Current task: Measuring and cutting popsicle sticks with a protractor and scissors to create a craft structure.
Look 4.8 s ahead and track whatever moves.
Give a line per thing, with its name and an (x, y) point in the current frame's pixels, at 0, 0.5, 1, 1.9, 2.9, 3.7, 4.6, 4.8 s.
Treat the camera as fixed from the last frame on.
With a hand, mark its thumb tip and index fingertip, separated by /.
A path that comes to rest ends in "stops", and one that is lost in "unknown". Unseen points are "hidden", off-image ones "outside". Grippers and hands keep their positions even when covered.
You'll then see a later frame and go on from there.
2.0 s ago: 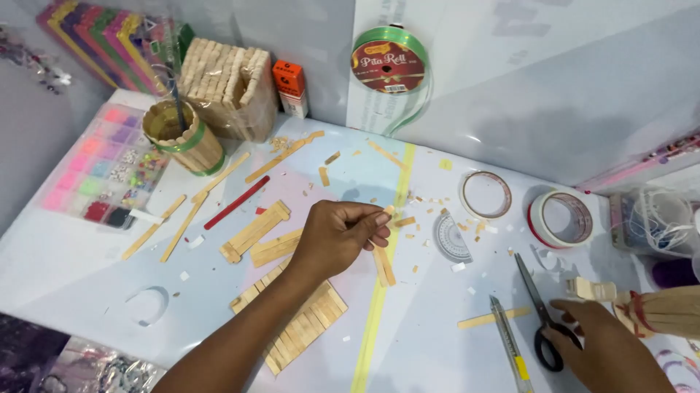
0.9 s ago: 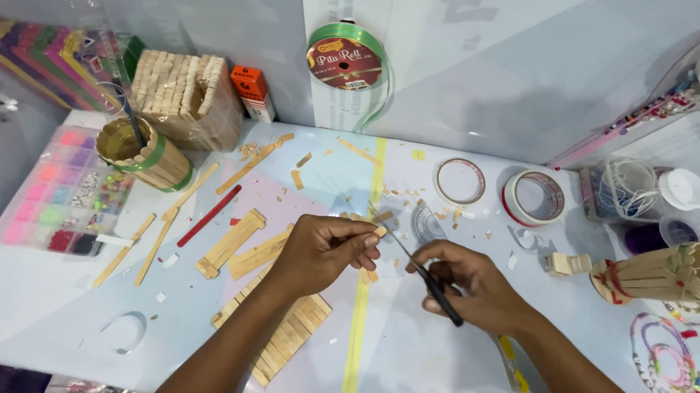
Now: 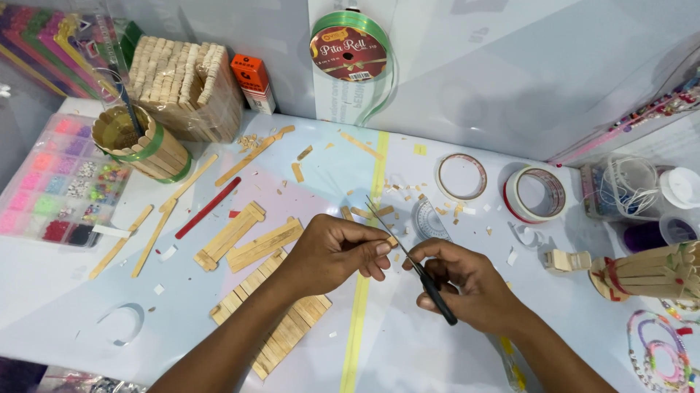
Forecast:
black-handled scissors: (417, 267) (419, 270) (434, 265) (442, 305) (442, 305) (442, 305) (447, 276) (436, 274)
trimmed plain popsicle stick: (389, 242) (394, 249) (383, 229) (341, 231) (383, 195) (375, 221) (380, 228) (385, 234)
left hand: (387, 247)/(396, 245) (392, 253)/(403, 251) (380, 234)/(388, 232) (349, 202)/(359, 196) (347, 209)/(349, 199) (370, 227)/(374, 234) (374, 233)/(379, 238) (379, 240)/(383, 241)
right hand: (417, 301)/(409, 267) (418, 310)/(415, 271) (430, 296)/(430, 257) (348, 278)/(357, 262) (426, 185)/(426, 187) (432, 262)/(427, 249) (441, 307)/(442, 270) (425, 303)/(420, 274)

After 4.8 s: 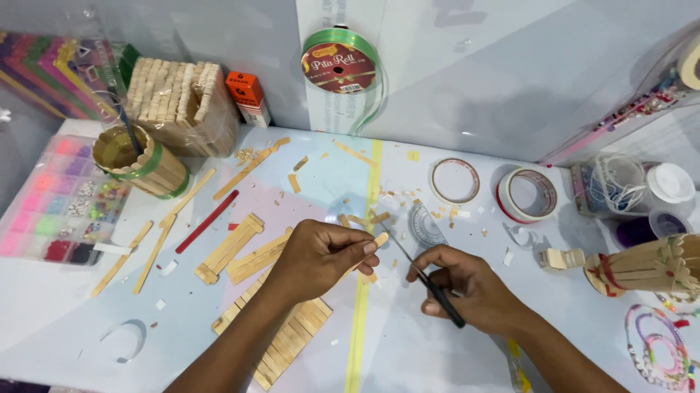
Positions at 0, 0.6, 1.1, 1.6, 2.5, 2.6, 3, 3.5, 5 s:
black-handled scissors: (423, 276) (412, 269) (411, 267) (434, 277) (421, 274) stops
trimmed plain popsicle stick: (380, 240) (381, 246) (382, 246) (361, 214) (345, 231) (347, 228) (354, 220) (372, 212) (346, 218)
plain popsicle stick with squared ends: hidden hidden hidden hidden hidden hidden (342, 212) (336, 220) (294, 204)
left hand: (373, 247)/(378, 248) (376, 250)/(380, 258) (376, 250)/(382, 254) (354, 220)/(361, 223) (352, 214)/(346, 203) (353, 217)/(347, 203) (346, 211)/(340, 203) (334, 204)/(330, 198) (284, 181)/(286, 176)
right hand: (422, 307)/(416, 279) (413, 301)/(405, 273) (411, 301)/(407, 272) (444, 304)/(447, 282) (339, 250)/(347, 243) (343, 245)/(347, 242) (357, 234)/(354, 233) (373, 213)/(375, 214) (184, 108)/(178, 117)

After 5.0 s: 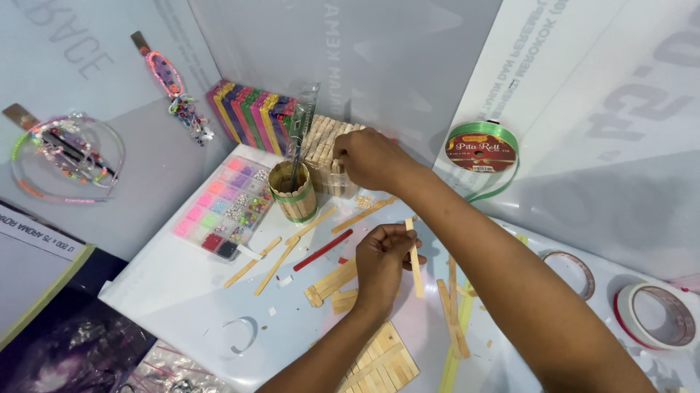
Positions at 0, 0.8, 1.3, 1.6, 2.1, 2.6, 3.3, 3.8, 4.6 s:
plain popsicle stick with squared ends: (415, 258) (338, 167) (343, 162) (341, 163) (344, 168) (345, 171) (345, 171) (347, 170) (351, 142)
small bunch of plain popsicle sticks: hidden hidden hidden hidden hidden hidden (346, 146) (347, 128) (359, 109)
left hand: (412, 235)/(412, 231) (347, 175)/(337, 168) (344, 177)/(338, 184) (344, 177)/(335, 187) (351, 179)/(341, 182) (348, 179)/(340, 193) (345, 181)/(343, 168) (350, 175)/(341, 184) (366, 155)/(334, 165)
right hand: (347, 159)/(338, 164) (346, 150)/(352, 155) (355, 150)/(350, 153) (356, 152)/(349, 154) (361, 157)/(347, 161) (353, 164)/(344, 165) (347, 141)/(341, 136) (358, 100)/(356, 113) (385, 84)/(367, 87)

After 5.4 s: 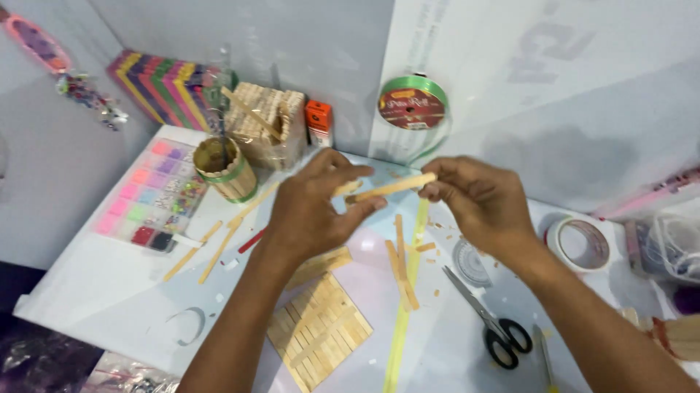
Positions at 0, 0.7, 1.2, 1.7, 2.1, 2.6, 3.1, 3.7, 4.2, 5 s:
red popsicle stick: (252, 241) (252, 241) (252, 241) (252, 241) (252, 241) (252, 241) (252, 241) (274, 210) (273, 206) hidden
plain popsicle stick with squared ends: (346, 188) (335, 198) (294, 190) (278, 195) (206, 232) (219, 228) (232, 224) (275, 199) (269, 201) (281, 188)
small bunch of plain popsicle sticks: (392, 188) (371, 202) (382, 193) (384, 202) (388, 206) (388, 207) (388, 195) (339, 222) (322, 214) (322, 221)
narrow wooden stick: hidden hidden (311, 187) hidden hidden hidden hidden hidden hidden (207, 237)
narrow pale wooden stick: (254, 203) (254, 203) (254, 203) (254, 203) (254, 203) (258, 208) hidden hidden hidden (217, 245)
left hand: (378, 203)/(371, 171) (353, 206)/(354, 187) (293, 202)/(290, 197) (285, 214)/(281, 214) (216, 242)/(213, 234) (249, 219)/(245, 228) (229, 235)/(224, 228) (281, 214)/(274, 216) (277, 213)/(271, 211) (310, 194)/(310, 191)
right hand: (426, 187)/(423, 172) (385, 197)/(381, 188) (420, 191)/(418, 181) (428, 198)/(425, 188) (427, 203)/(423, 193) (428, 203)/(424, 193) (427, 193)/(423, 183) (372, 222)/(371, 211) (360, 224)/(360, 217) (378, 210)/(374, 207)

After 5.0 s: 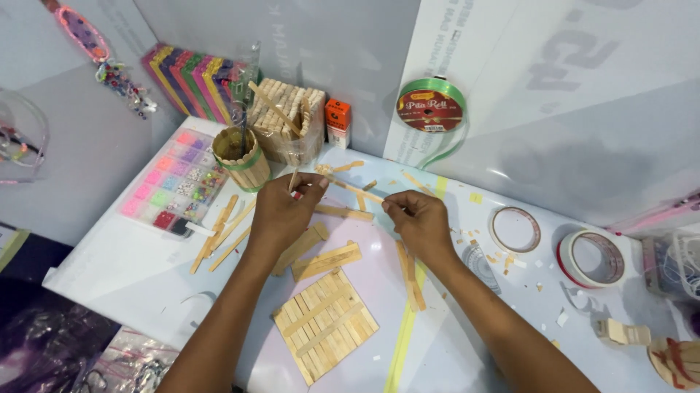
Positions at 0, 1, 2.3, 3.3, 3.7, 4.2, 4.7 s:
plain popsicle stick with squared ends: (294, 179) (266, 179) (324, 195) (377, 221) (374, 215) (406, 220) (412, 219)
plain wooden popsicle stick: (355, 190) (337, 202) (391, 178) (382, 221) (377, 215) (407, 223) (413, 221)
left hand: (323, 186)/(322, 184) (297, 175)/(298, 176) (295, 161)/(356, 172) (363, 189)/(384, 179) (360, 191)/(378, 182) (398, 206)/(421, 196) (412, 216)/(426, 200)
right hand: (388, 207)/(384, 203) (361, 212)/(361, 202) (405, 206)/(409, 197) (390, 244)/(390, 238) (378, 253)/(377, 246) (413, 250)/(409, 244) (417, 257)/(416, 251)

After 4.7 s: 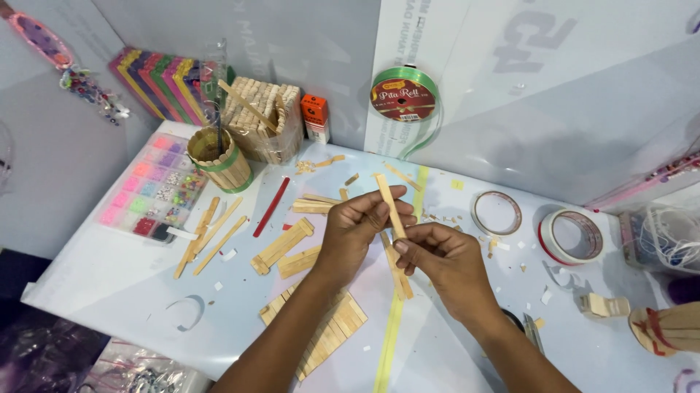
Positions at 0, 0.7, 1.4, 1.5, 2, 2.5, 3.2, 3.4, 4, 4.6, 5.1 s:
plain popsicle stick with squared ends: (390, 207) (386, 202) (380, 196) (381, 193) (386, 209) (387, 215) (393, 210) (394, 210) (385, 199) (420, 180) (407, 188)
plain wooden popsicle stick: (392, 210) (386, 204) (366, 200) (369, 209) (288, 175) (230, 224) stops
plain wooden popsicle stick: hidden hidden hidden hidden hidden hidden hidden (339, 194) (358, 193) (380, 204) (372, 216)
left hand: (389, 204)/(402, 188) (383, 198)/(387, 190) (367, 182)/(368, 188) (363, 178)/(366, 187) (291, 178)/(298, 178) (313, 210)/(318, 199) (317, 204)/(324, 202) (315, 199)/(324, 194) (354, 208)/(356, 195) (370, 228)/(372, 215) (374, 217)/(373, 212)
right hand: (397, 245)/(397, 239) (397, 232)/(386, 223) (392, 222)/(383, 225) (393, 219)/(381, 224) (396, 222)/(385, 228) (396, 226)/(385, 232) (403, 222)/(392, 228) (401, 223)/(391, 228) (388, 218)/(385, 210) (397, 197)/(394, 199) (387, 203)/(387, 209)

